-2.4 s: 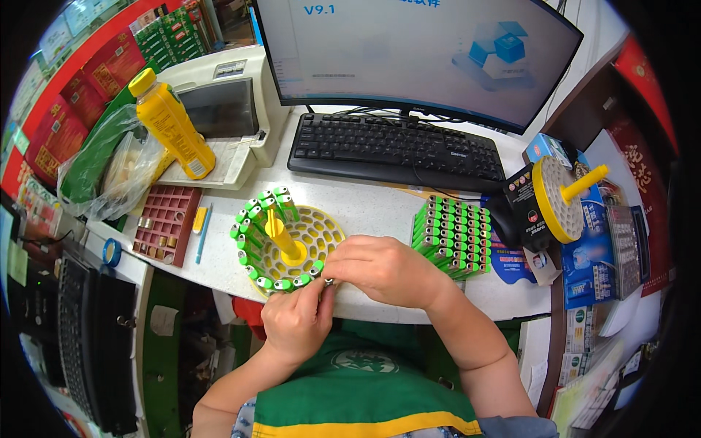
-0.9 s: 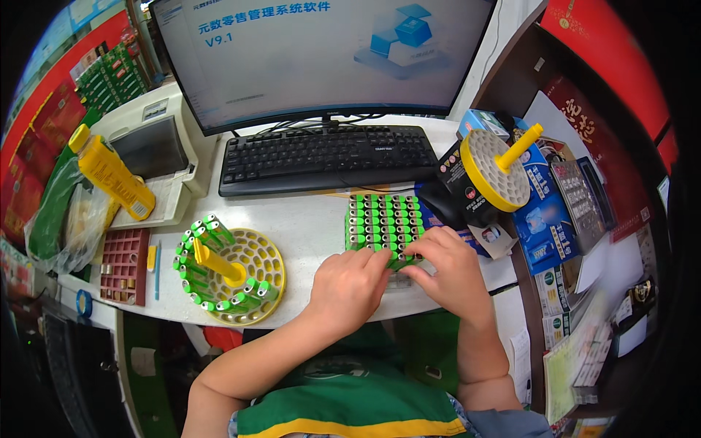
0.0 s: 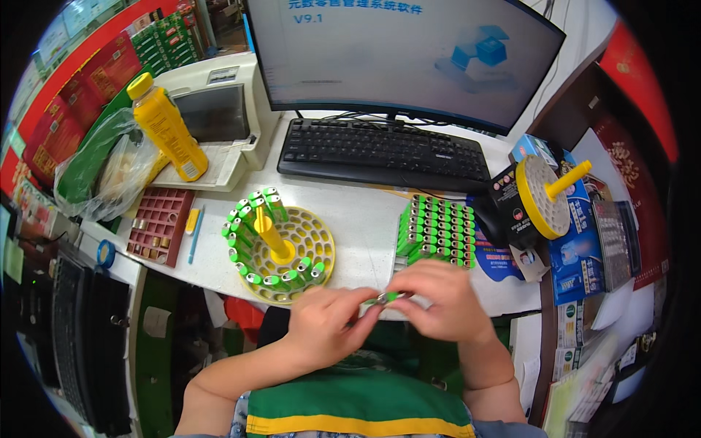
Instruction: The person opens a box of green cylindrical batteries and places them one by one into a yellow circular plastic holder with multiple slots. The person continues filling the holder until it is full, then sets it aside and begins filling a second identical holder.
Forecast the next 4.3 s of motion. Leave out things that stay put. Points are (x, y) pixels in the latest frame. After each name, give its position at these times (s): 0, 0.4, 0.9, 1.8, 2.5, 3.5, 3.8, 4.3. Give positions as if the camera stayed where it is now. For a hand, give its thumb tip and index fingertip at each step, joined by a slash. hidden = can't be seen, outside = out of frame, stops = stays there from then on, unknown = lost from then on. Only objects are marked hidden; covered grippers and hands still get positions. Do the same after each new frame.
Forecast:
green lighter with metal top: (383, 298) (304, 294) (303, 289) (304, 283) stops
green lighter with metal top: hidden hidden hidden (454, 264) (431, 283) (285, 299) (287, 293) (286, 291)
left hand: (374, 307)/(374, 296) (306, 302)/(302, 292) (304, 299)/(300, 290) (438, 283)/(441, 269) (417, 291)/(419, 278) (290, 303)/(285, 292) (293, 301)/(286, 292) (398, 320)/(400, 303)
right hand: (391, 303)/(392, 288) (318, 301)/(315, 287) (316, 295)/(311, 282) (458, 270)/(468, 259) (430, 288)/(438, 273) (298, 304)/(292, 291) (297, 299)/(293, 287) (460, 266)/(470, 256)

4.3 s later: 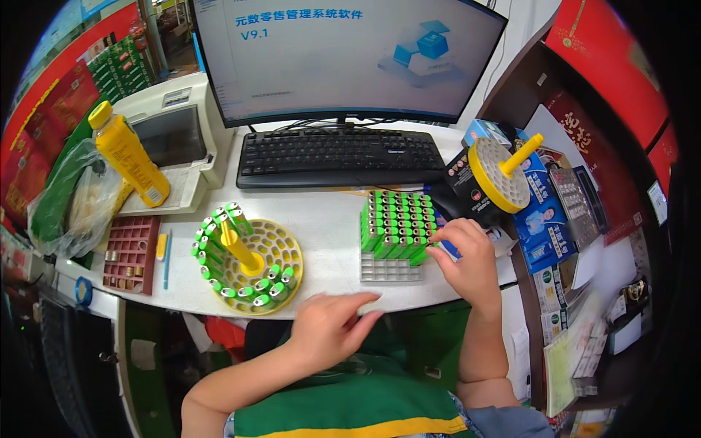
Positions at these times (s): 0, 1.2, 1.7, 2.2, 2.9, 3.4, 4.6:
green lighter with metal top: (427, 244) (281, 330) (251, 310) (251, 306) (254, 308) (317, 266) (317, 266)
green lighter with metal top: hidden hidden hidden hidden hidden (365, 244) (293, 336)
left hand: (376, 313)/(374, 297) (286, 332)/(281, 319) (260, 317)/(251, 303) (262, 313)/(253, 301) (260, 314)/(254, 308) (312, 339)/(311, 323) (299, 341)/(295, 328)
right hand: (427, 253)/(435, 241) (294, 336)/(282, 322) (257, 316)/(250, 304) (259, 310)/(252, 301) (259, 313)/(253, 303) (367, 256)/(372, 244) (307, 343)/(303, 326)

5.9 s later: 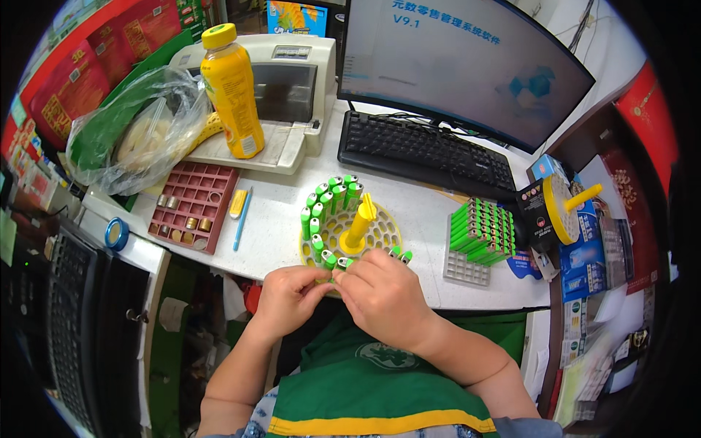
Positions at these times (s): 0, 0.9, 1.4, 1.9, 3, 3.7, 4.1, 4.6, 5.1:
yellow round holder with a flat-topped post: (352, 242) (383, 230) stops
green lighter with metal top: (332, 278) (417, 262) stops
green lighter with metal top: hidden (494, 247) (493, 247) (429, 292) (387, 270) (398, 266) stops
green lighter with metal top: hidden hidden hidden hidden hidden (471, 234) (471, 237) (416, 291) (376, 265)
left hand: (330, 286)/(327, 276) (444, 304)/(450, 282) (470, 260)/(472, 246) (402, 301)/(408, 287) (368, 280)/(365, 272) (448, 264)/(444, 230) (453, 253)/(451, 232) (399, 301)/(403, 282) (364, 274)/(363, 258)
right hand: (344, 285)/(344, 281) (487, 258)/(494, 246) (486, 254)/(496, 244) (428, 300)/(433, 284) (391, 278)/(395, 266) (467, 242)/(476, 231) (472, 243)/(482, 234) (417, 298)/(424, 283) (382, 271)/(385, 261)

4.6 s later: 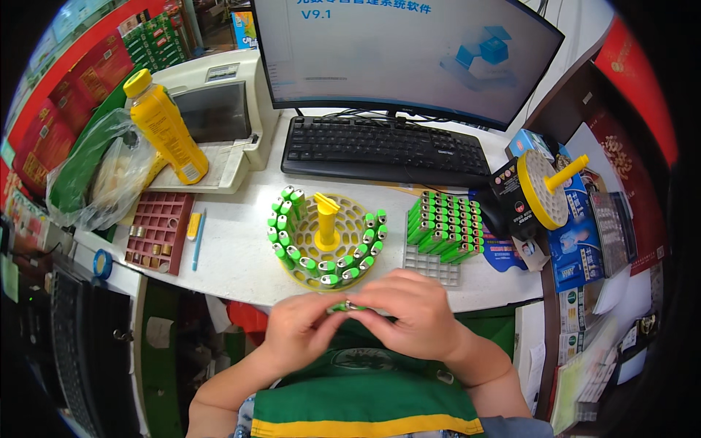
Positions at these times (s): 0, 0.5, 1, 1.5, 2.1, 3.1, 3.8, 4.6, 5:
green lighter with metal top: (346, 307) (308, 279) stops
green lighter with metal top: hidden hidden hidden (430, 237) (441, 239) (292, 269) (293, 268) (295, 278) (296, 273)
left hand: (344, 313)/(345, 294) (310, 286)/(307, 271) (311, 285)/(306, 279) (397, 307)/(400, 279) (428, 254)/(425, 237) (298, 277)/(295, 260) (299, 284)/(290, 266) (300, 291)/(294, 274) (302, 289)/(295, 272)
right hand: (353, 312)/(354, 297) (318, 284)/(317, 274) (319, 285)/(322, 281) (431, 245)/(437, 234) (440, 247)/(449, 236) (301, 274)/(299, 267) (297, 275)/(296, 269) (302, 287)/(300, 279) (302, 283)/(299, 275)

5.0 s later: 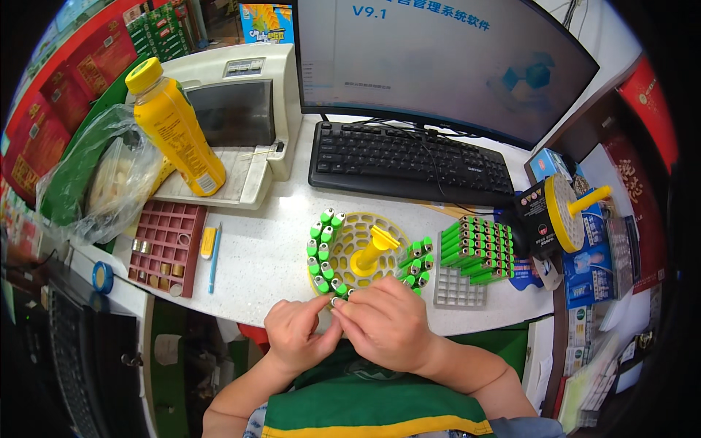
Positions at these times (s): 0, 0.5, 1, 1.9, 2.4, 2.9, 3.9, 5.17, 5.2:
yellow round holder with a flat-topped post: (364, 263) (364, 263) (364, 263) (363, 262) (314, 255) (278, 247) (284, 250) stops
yellow round holder with a round-tipped post: (566, 211) (566, 211) (566, 211) (566, 211) (566, 211) (566, 211) (561, 212) (382, 305) (381, 306)
green lighter with metal top: (336, 302) (336, 302) (336, 302) (243, 285) stops
left hand: (335, 314)/(331, 298) (333, 315)/(330, 300) (333, 313)/(329, 303) (353, 323)/(306, 265) (305, 308)/(274, 259) (270, 300)/(240, 254) (545, 207)/(528, 208) (332, 330)/(318, 297) (332, 330)/(317, 297)
right hand: (342, 312)/(342, 307) (343, 316)/(345, 307) (343, 315)/(345, 305) (383, 311)/(425, 251) (332, 304)/(370, 236) unknown

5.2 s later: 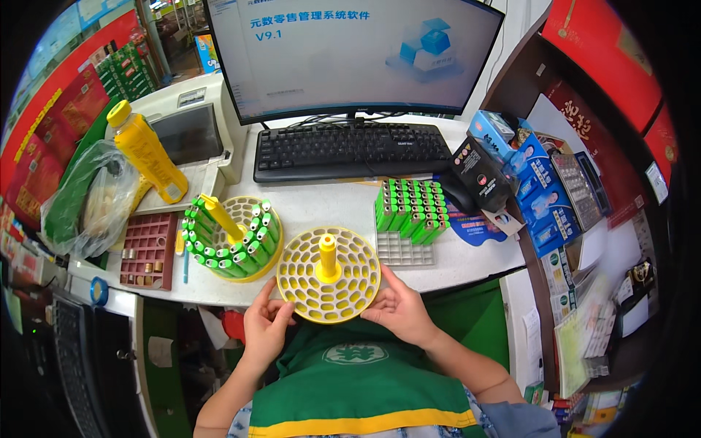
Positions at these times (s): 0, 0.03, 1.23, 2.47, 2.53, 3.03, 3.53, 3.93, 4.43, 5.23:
yellow round holder with a round-tipped post: (329, 274) (328, 274) (341, 286) (456, 338) (457, 336) (387, 338) (324, 281) (329, 262) (336, 250) (336, 250)
left hand: (291, 304)/(278, 279) (291, 305)/(276, 278) (303, 319)/(304, 306) (426, 334)/(425, 334) (422, 342)/(422, 333) (320, 351)/(330, 350) (283, 312)/(289, 303) (298, 303)/(299, 286) (365, 297)/(369, 276) (433, 232)/(426, 220)
right hand: (363, 309)/(378, 262) (361, 310)/(377, 262) (388, 317)/(385, 298) (491, 331)/(506, 309) (491, 344)/(497, 326) (447, 342)/(445, 329) (379, 282)/(371, 268) (395, 270)/(389, 257) (444, 233)/(452, 217) (443, 230)/(448, 219)

